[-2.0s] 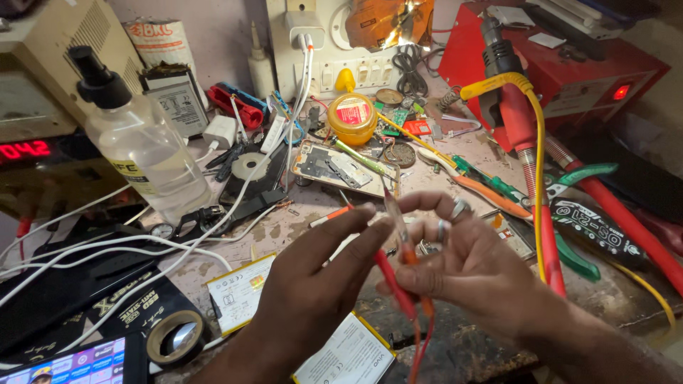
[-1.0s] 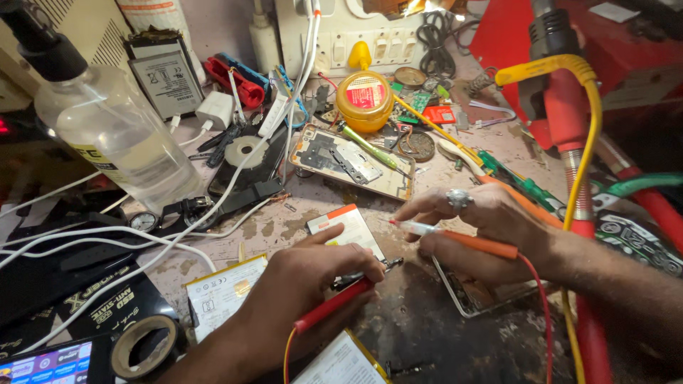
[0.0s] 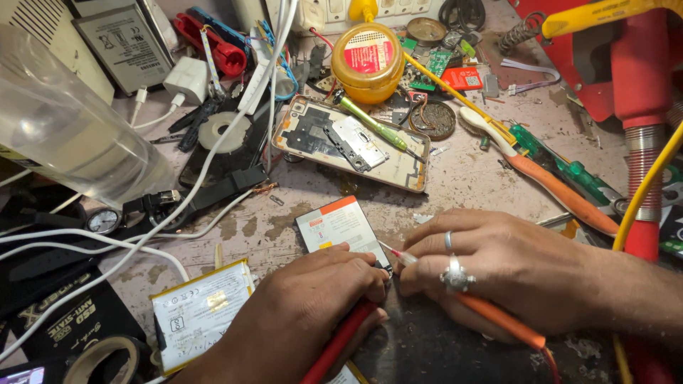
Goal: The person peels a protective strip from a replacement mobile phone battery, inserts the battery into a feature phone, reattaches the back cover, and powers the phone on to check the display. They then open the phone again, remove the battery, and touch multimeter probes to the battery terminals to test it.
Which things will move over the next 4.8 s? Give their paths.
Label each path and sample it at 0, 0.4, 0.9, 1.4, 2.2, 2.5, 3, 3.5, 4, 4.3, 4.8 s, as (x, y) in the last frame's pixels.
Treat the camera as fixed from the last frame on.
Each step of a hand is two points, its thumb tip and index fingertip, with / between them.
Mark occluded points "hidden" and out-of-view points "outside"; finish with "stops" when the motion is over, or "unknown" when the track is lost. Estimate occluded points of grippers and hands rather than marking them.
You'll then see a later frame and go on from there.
red test probe: (339, 341) (333, 338) (335, 338) (339, 337) (340, 337) (341, 337) (341, 337) (344, 337) (339, 331) stops
orange test probe with indicator light: (475, 302) (524, 250) (517, 272) (513, 264) (511, 260) (511, 261) (509, 264) stops
left hand: (385, 325)/(371, 297) (375, 315)/(369, 295) (374, 312)/(368, 292) stops
right hand: (440, 295)/(408, 281) (463, 267)/(422, 252) (460, 289)/(449, 269) (454, 286)/(451, 269) (455, 281)/(451, 266) (454, 282)/(452, 266) (457, 280)/(450, 263) stops

